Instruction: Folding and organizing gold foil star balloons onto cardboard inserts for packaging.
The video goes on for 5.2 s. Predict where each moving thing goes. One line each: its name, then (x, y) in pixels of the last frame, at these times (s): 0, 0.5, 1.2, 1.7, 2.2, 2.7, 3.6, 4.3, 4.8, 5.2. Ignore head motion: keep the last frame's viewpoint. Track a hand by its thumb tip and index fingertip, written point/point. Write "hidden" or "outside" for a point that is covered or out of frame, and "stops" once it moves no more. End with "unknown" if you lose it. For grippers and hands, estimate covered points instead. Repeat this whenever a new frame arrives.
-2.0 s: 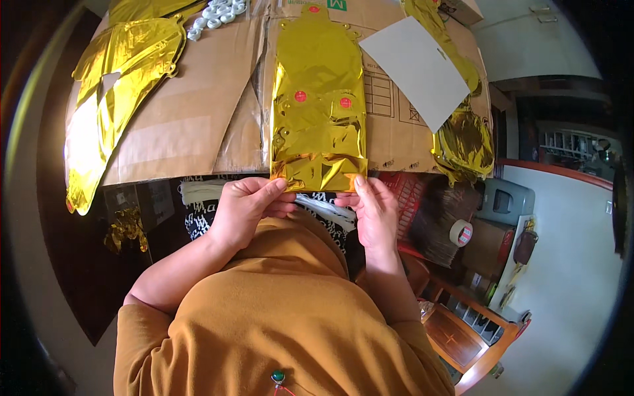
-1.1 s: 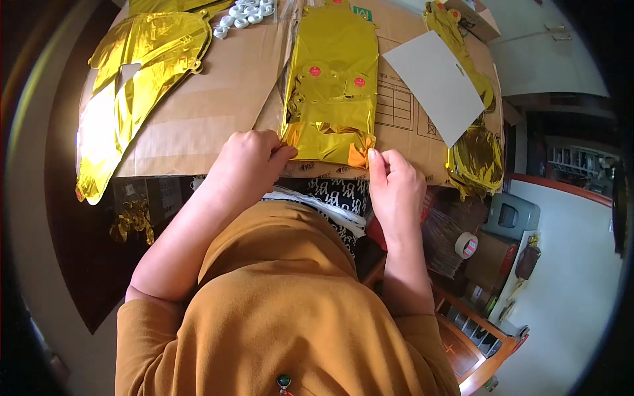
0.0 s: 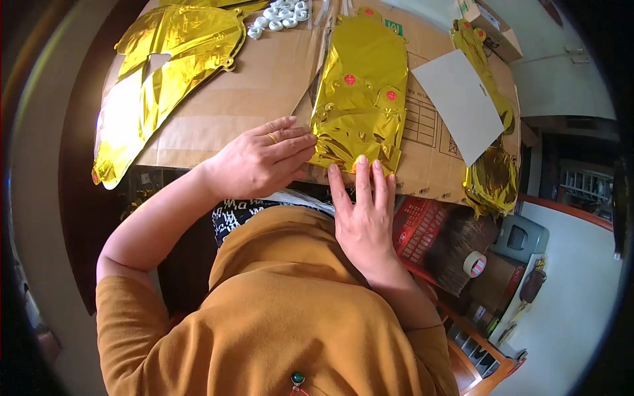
gold foil balloon with red stickers: (363, 94) (363, 94) (350, 86) (361, 88) (363, 90) (362, 88) (363, 92) (366, 56) (367, 58) (363, 61)
gray cardboard insert: (461, 103) (461, 103) (461, 103) (461, 103) (461, 103) (461, 103) (502, 95) (359, 134) stops
left hand: (296, 171)/(312, 151) (311, 170)/(328, 146) (373, 122)/(402, 117) (363, 164)/(366, 112) (362, 165)/(360, 111) (357, 178)/(361, 116) (342, 206)/(350, 158) (377, 171)/(386, 131) (373, 172)/(379, 133) unknown
right hand: (343, 200)/(334, 166) (341, 202)/(335, 167) (339, 203)/(326, 165) (357, 200)/(353, 170) (346, 211)/(356, 167) (349, 216)/(363, 165) (539, 120)/(537, 106) (398, 109)/(407, 96) (389, 44)/(403, 44) (378, 58)/(393, 43)

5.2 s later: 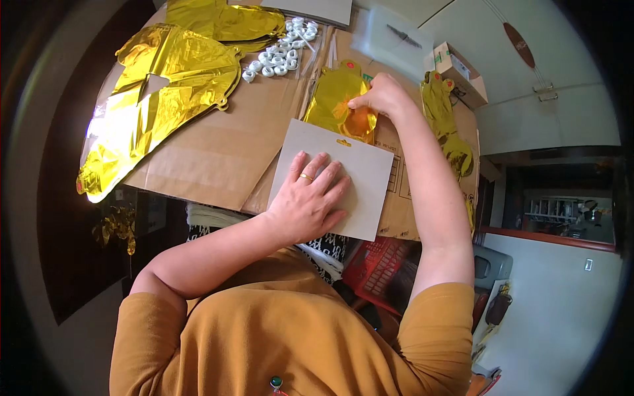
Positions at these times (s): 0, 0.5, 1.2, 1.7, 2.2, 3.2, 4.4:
gold foil balloon with red stickers: (340, 109) (347, 104) (350, 129) (334, 163) (331, 174) (319, 175) (327, 175)
right hand: (354, 107)/(370, 93) (365, 106)/(361, 93) (364, 154)/(356, 141) (354, 183)/(344, 170) (352, 194)/(342, 172) (320, 184)/(339, 136) (327, 189)/(348, 137)

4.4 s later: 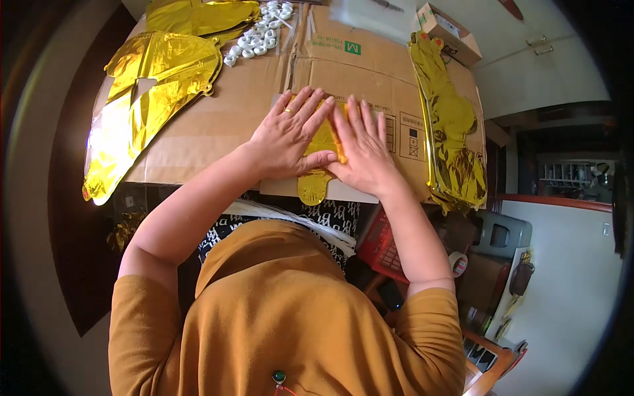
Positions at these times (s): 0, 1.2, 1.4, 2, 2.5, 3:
gold foil balloon with red stickers: (321, 144) (328, 145) (325, 144) (334, 138) (334, 143) (338, 145)
right hand: (323, 158)/(336, 103) (328, 143)/(348, 102) (328, 139)/(348, 99) (426, 230)/(417, 239) (391, 295)/(394, 296) (371, 313)/(375, 313)

